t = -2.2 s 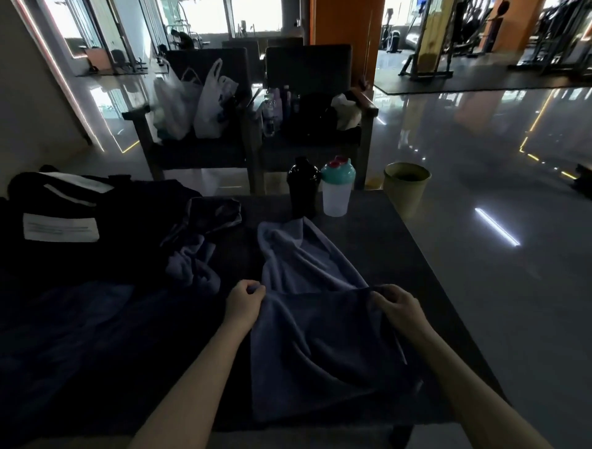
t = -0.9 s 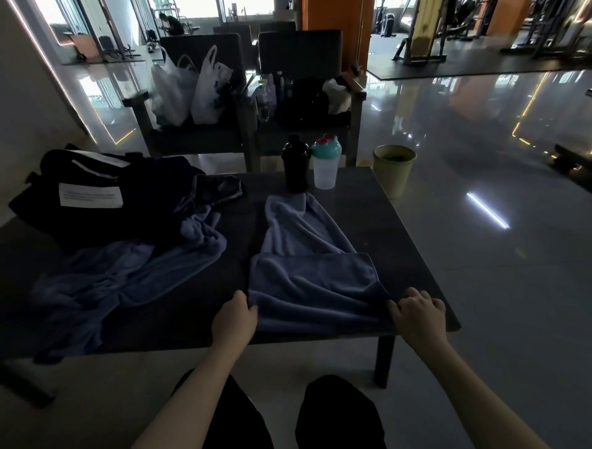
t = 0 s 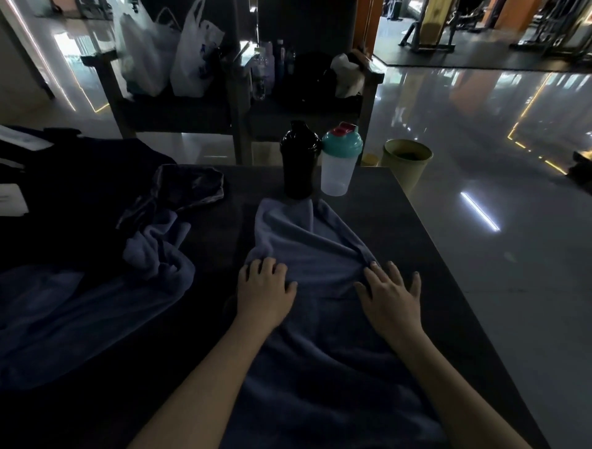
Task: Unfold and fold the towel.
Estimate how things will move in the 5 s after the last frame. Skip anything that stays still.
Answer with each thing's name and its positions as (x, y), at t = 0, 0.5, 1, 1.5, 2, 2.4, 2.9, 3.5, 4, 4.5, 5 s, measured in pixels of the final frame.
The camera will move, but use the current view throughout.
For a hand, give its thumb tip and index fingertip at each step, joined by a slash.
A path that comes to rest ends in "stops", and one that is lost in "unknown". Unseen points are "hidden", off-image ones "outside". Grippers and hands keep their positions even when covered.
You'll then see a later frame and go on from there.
blue towel: (324, 324) (333, 311) (324, 294) (315, 311) (303, 301) (299, 308) (324, 315) (335, 366) (337, 363) (319, 351) (318, 352)
left hand: (296, 276)/(282, 261) (305, 268)/(284, 243) (306, 269)/(285, 242) (293, 247)/(285, 249) (292, 210)/(293, 204) (247, 204)/(242, 204) (255, 228)/(244, 215) (238, 324)/(241, 325) (287, 369)/(283, 331) (248, 305)/(249, 289) (220, 265)/(217, 268)
right hand: (357, 281)/(365, 266) (371, 244)/(372, 230) (356, 212)/(362, 197) (358, 243)/(357, 245) (353, 247)/(353, 248) (352, 248)/(352, 254) (406, 238)/(394, 241) (413, 326)/(411, 332) (419, 339)/(415, 361) (326, 347)/(339, 307) (329, 356)/(340, 308)

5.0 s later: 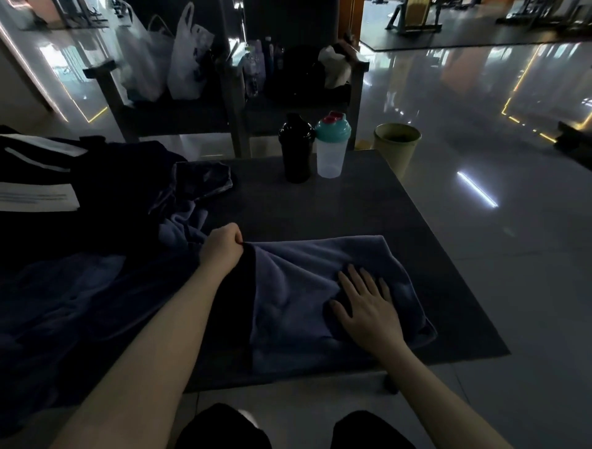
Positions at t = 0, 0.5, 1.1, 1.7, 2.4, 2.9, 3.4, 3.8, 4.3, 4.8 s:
blue towel: (326, 301) (324, 300) (339, 301) (339, 298) (336, 299) (338, 306) (340, 310) (338, 314) (336, 285) (327, 274)
left hand: (239, 240)/(237, 242) (251, 255)/(252, 261) (325, 294)/(310, 266) (324, 293)/(310, 265) (324, 292)/(301, 265) (329, 361)/(304, 307) (277, 358)/(294, 330) (253, 352)/(270, 338) (259, 275)/(258, 276) (256, 253)/(252, 262)
right hand: (334, 299)/(341, 265) (333, 297)/(342, 265) (388, 260)/(403, 251) (382, 232)/(384, 222) (367, 286)/(374, 260) (383, 345)/(386, 300) (431, 388)/(411, 351) (435, 360)/(411, 330) (421, 277)/(413, 272) (395, 246)/(388, 247)

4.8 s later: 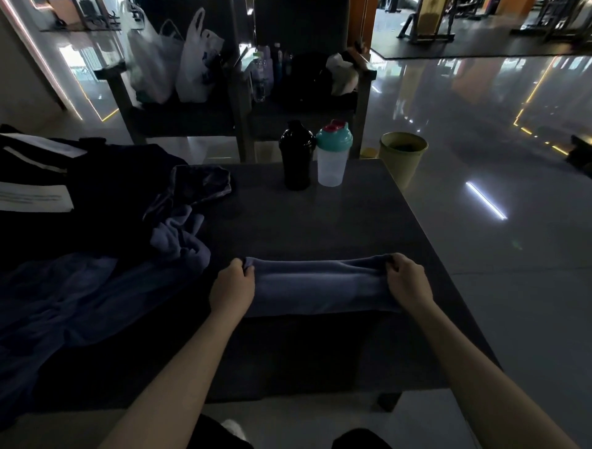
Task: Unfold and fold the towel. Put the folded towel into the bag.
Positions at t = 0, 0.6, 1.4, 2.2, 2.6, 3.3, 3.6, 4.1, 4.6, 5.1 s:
blue towel: (320, 287) (319, 288) (318, 329) (330, 326) (351, 328) (361, 328) (362, 325) (359, 326) (312, 339) (141, 278)
left hand: (249, 261)/(244, 271) (294, 286)/(281, 262) (258, 318)/(224, 302) (283, 301)/(269, 284) (334, 305)/(312, 270) (415, 340)/(411, 328) (392, 354)/(389, 316) (384, 358)/(356, 308) (307, 364)/(290, 314) (63, 285)/(64, 257)
right hand: (392, 261)/(385, 261) (336, 286)/(352, 260) (332, 329)/(359, 300) (321, 336)/(329, 304) (366, 351)/(376, 317) (409, 342)/(405, 315) (397, 334)/(398, 315) (376, 328)/(397, 320) (324, 338)/(335, 320) (162, 266)/(180, 238)

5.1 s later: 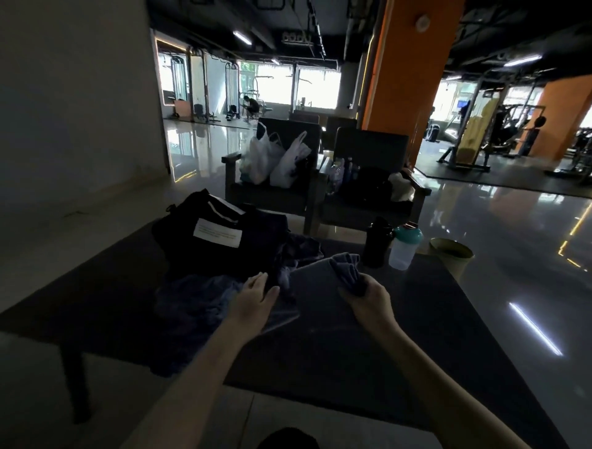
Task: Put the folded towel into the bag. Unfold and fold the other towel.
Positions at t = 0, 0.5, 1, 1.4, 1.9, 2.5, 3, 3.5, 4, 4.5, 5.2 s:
blue towel: (324, 292) (270, 223) (241, 214) (237, 231) (244, 226) (251, 222) stops
blue towel: (190, 310) (190, 310) (190, 310) (190, 310) (190, 310) (190, 310) (190, 310) (207, 304) (211, 304) (240, 292) (328, 306)
black duffel bag with white labels: (222, 236) (222, 236) (217, 236) (221, 240) (227, 247) (228, 242) (228, 240) stops
left hand: (276, 286)/(265, 272) (226, 222)/(219, 218) (217, 219)/(222, 223) (204, 211)/(206, 207) (213, 216)/(218, 212) (231, 183)/(229, 187) (222, 221)/(221, 219) (232, 300)/(219, 280) (221, 269)/(211, 280) (251, 238)/(258, 243) (283, 323)/(281, 319)
right hand: (340, 286)/(346, 274) (278, 217)/(283, 208) (244, 216)/(249, 207) (241, 235)/(241, 226) (241, 251)/(242, 239) (253, 228)/(249, 226) (245, 244)/(243, 241) (244, 275)/(243, 268) (248, 300)/(250, 281) (260, 272)/(264, 280) (378, 269)/(377, 265)

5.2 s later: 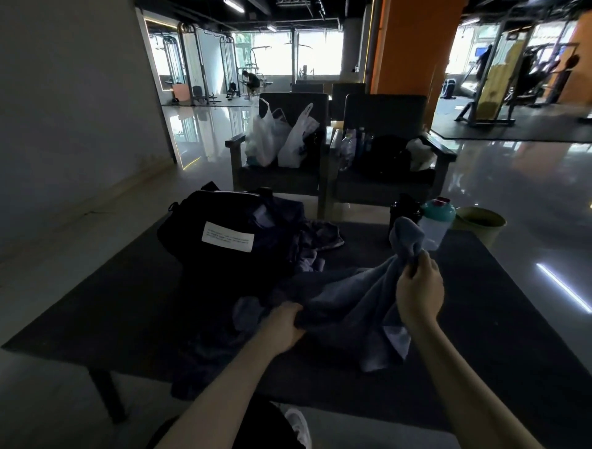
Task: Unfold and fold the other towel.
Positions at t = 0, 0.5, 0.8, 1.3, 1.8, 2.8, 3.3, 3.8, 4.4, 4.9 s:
blue towel: (356, 305) (369, 324) (379, 341) (400, 361) (422, 355) (414, 329) (421, 337) (411, 343) (412, 331) (414, 332)
left hand: (308, 326)/(304, 320) (319, 328)/(315, 309) (343, 327)/(334, 314) (372, 334)/(365, 332) (376, 314)/(366, 298) (396, 291)/(379, 280) (390, 303)/(376, 301) (391, 271)/(387, 265) (399, 278)/(391, 263) (407, 284)/(393, 267)
right hand: (413, 261)/(411, 256) (383, 322)/(385, 309) (409, 325)/(410, 336) (398, 313)/(400, 322) (477, 320)/(487, 305) (423, 297)/(439, 280) (425, 301)/(438, 286) (452, 280)/(450, 279) (453, 272)/(455, 255) (440, 289)/(449, 273)

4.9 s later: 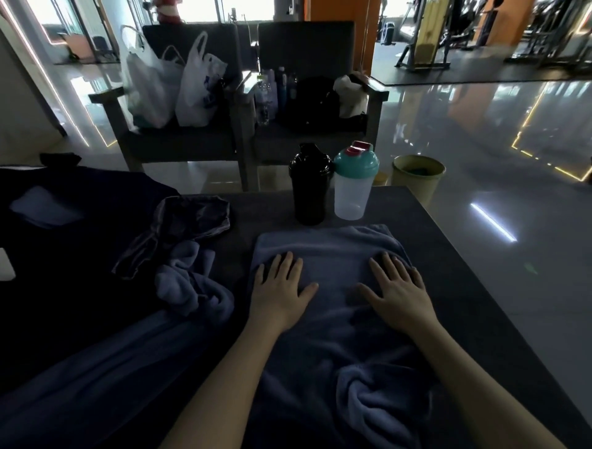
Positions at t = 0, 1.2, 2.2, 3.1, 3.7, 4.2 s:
blue towel: (338, 333) (361, 391) outside outside outside outside
left hand: (313, 280)/(297, 254) outside/(341, 397) outside outside outside (237, 422)/(239, 422)
right hand: (359, 282)/(373, 253) outside outside outside outside outside

